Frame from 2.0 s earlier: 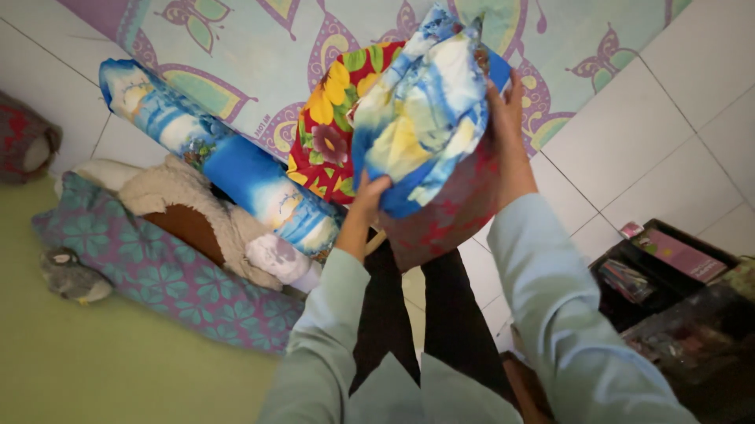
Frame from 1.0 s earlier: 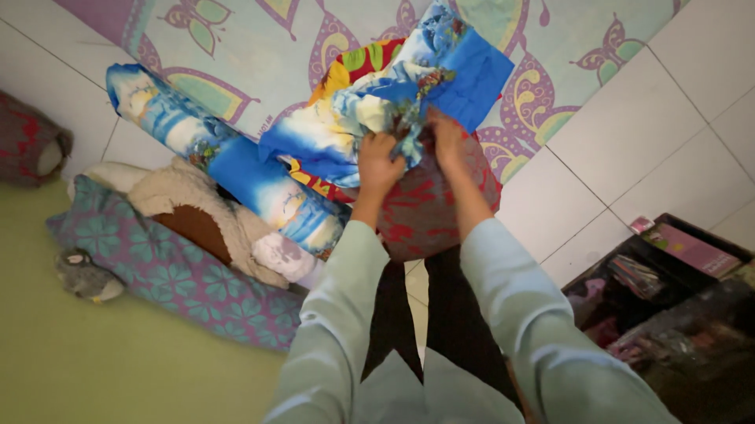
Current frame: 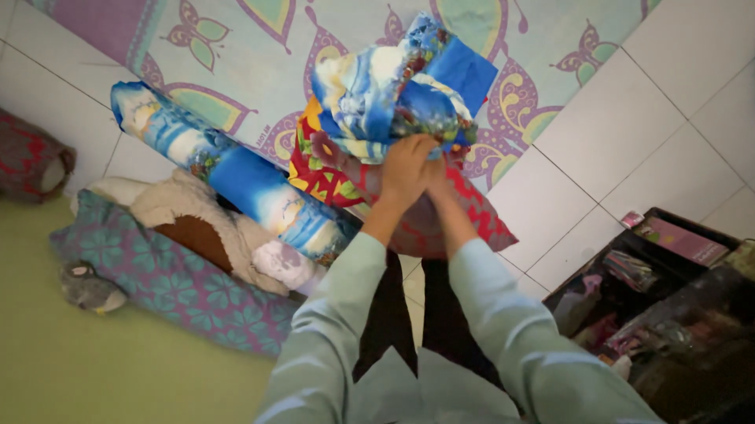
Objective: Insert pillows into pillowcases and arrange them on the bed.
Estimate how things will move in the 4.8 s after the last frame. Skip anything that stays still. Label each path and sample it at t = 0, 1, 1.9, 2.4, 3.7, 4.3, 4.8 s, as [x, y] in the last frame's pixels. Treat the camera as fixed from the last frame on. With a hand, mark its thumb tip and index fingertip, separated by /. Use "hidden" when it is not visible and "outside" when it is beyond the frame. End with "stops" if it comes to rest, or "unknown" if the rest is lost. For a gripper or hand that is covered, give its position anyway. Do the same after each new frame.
red and grey floral pillow: [425, 214] [442, 207] [438, 210] [427, 219] [439, 237] [438, 214] [438, 194]
blue ocean-print pillowcase: [383, 104] [385, 102] [382, 109] [383, 114] [395, 136] [440, 158] [433, 107]
left hand: [428, 161]/[433, 139] [413, 125]/[416, 124] [380, 153]/[393, 116] [404, 167]/[390, 146] [407, 223]/[404, 191] [367, 128]/[346, 116] [379, 137]/[369, 134]
right hand: [411, 159]/[413, 143] [383, 158]/[385, 141] [384, 166]/[389, 161] [434, 139]/[422, 140] [477, 151]/[481, 151] [480, 169]/[473, 143] [489, 164]/[500, 102]

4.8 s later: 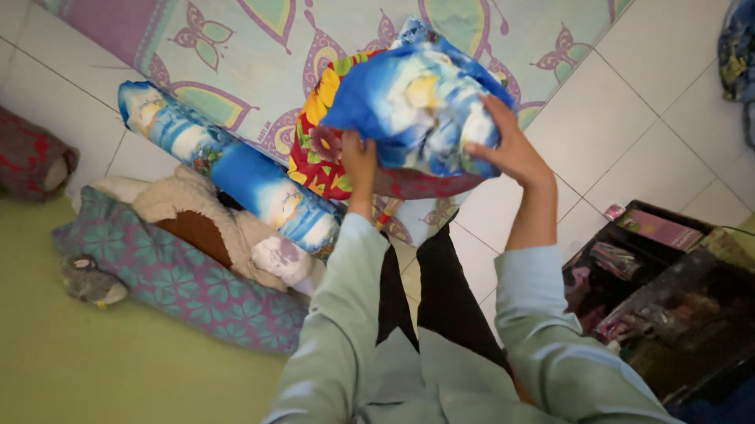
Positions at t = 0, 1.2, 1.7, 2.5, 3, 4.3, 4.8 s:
red and grey floral pillow: [422, 185] [455, 107] [451, 131] [500, 176] [505, 368] [473, 210] [442, 223]
blue ocean-print pillowcase: [419, 108] outside outside outside outside [374, 2] [313, 24]
left hand: [371, 138]/[362, 135] [428, 125]/[425, 106] [416, 76]/[396, 41] [552, 281]/[553, 257] outside [410, 198]/[389, 140] [338, 176]/[345, 156]
right hand: [465, 152]/[474, 101] [397, 87]/[453, 41] [456, 109]/[474, 80] outside [547, 322]/[616, 310] [555, 96]/[593, 20] [524, 114]/[521, 93]

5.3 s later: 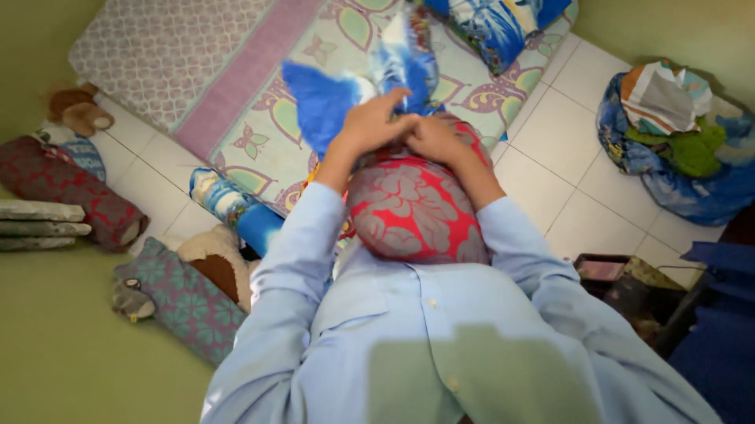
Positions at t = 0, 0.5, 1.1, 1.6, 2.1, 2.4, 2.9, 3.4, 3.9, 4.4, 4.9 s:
red and grey floral pillow: [413, 198] [425, 193] [419, 205] [429, 200] [434, 202] [434, 190] [425, 196] [431, 202] [433, 216] [426, 209] [425, 222]
blue ocean-print pillowcase: [354, 94] [351, 115] [369, 65] [366, 75] [339, 94] [355, 74] [379, 72] [423, 64] [431, 86] [428, 87] [420, 109]
left hand: [413, 116]/[406, 87] [407, 163]/[398, 156] [411, 101]/[411, 76] [434, 139]/[422, 88] [405, 137]/[406, 127] [394, 111]/[392, 86] [403, 113]/[399, 90] [400, 105]/[408, 88] [420, 130]/[422, 117] [373, 132]/[373, 123] [377, 151]/[371, 147]
right hand: [403, 131]/[401, 127] [451, 115]/[470, 103] [426, 127]/[442, 117] [444, 104]/[448, 96] [444, 121]/[432, 96] [447, 92]/[445, 79] [448, 111]/[455, 91] [457, 147]/[459, 137] [449, 145]/[465, 99] [472, 119]/[478, 108] [452, 156]/[451, 155]

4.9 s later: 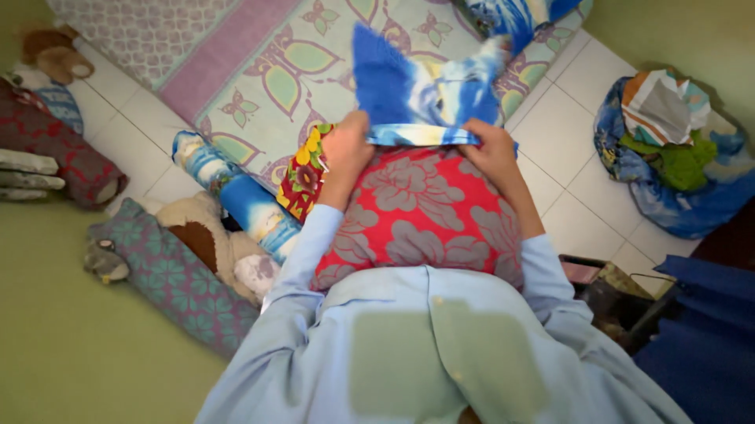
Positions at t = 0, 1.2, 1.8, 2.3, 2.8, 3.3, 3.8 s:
red and grey floral pillow: [419, 210] [428, 157] [443, 173] [442, 169] [445, 185] [453, 188] [469, 193]
blue ocean-print pillowcase: [425, 94] [452, 30] [390, 46] [414, 46] [416, 93] [429, 99] [443, 110]
left hand: [377, 134]/[371, 129] [407, 45]/[408, 35] [431, 77]/[421, 65] [375, 85]/[371, 61] [423, 108]/[422, 97] [356, 113]/[364, 120] [420, 117]/[421, 124]
right hand: [453, 145]/[452, 145] [445, 100]/[456, 75] [465, 83]/[474, 47] [466, 91]/[472, 86] [475, 69]/[475, 51] [486, 129]/[485, 103] [498, 161]/[473, 109]

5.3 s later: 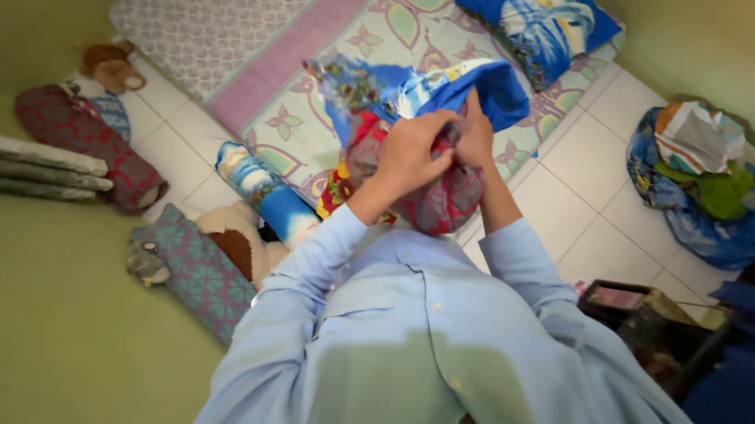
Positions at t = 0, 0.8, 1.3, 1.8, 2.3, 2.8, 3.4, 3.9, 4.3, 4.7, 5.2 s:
red and grey floral pillow: [434, 188] [367, 192] [363, 186] [396, 145] [381, 156] [390, 160] [389, 127] [390, 111] [314, 161] [357, 166] [386, 136]
blue ocean-print pillowcase: [425, 92] [367, 125] [369, 119] [366, 90] [356, 88] [370, 96] [330, 84] [329, 69] [338, 85] [334, 74] [384, 63]
left hand: [450, 150]/[455, 117] [346, 200]/[350, 136] [351, 153]/[350, 135] [357, 134]/[354, 112] [369, 107]/[361, 113] [390, 115]/[394, 122] [374, 109]/[370, 97] [363, 101]/[360, 90] [397, 123]/[400, 107] [365, 95]/[362, 88] [340, 102]/[346, 89]
right hand: [443, 130]/[469, 79] [376, 185]/[385, 159] [376, 159]/[377, 145] [432, 140]/[427, 87] [405, 118]/[413, 101] [393, 168]/[416, 149] [353, 173]/[361, 141] [379, 137]/[419, 101] [365, 146]/[370, 126] [357, 172]/[384, 131] [424, 99]/[447, 80]

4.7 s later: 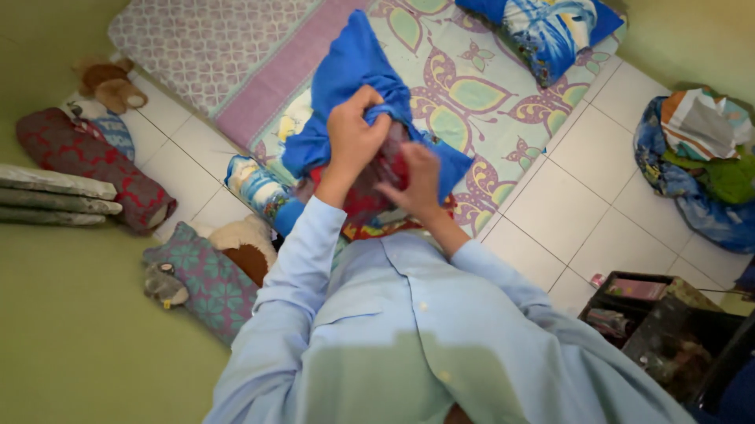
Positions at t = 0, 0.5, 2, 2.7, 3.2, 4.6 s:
red and grey floral pillow: [375, 179] [404, 149] hidden [541, 155] [563, 128] [516, 197]
blue ocean-print pillowcase: [352, 92] [399, 76] [450, 111] [508, 127] [492, 126] [540, 115]
left hand: [383, 110]/[379, 103] [357, 118]/[363, 105] [527, 160]/[532, 126] [480, 121]/[482, 97] [464, 111]/[468, 101] [497, 138]/[484, 94]
right hand: [376, 186]/[401, 143] [440, 109]/[462, 89] [475, 136]/[487, 113] [545, 140]/[535, 111] [536, 146]/[566, 123] [562, 137]/[589, 118]

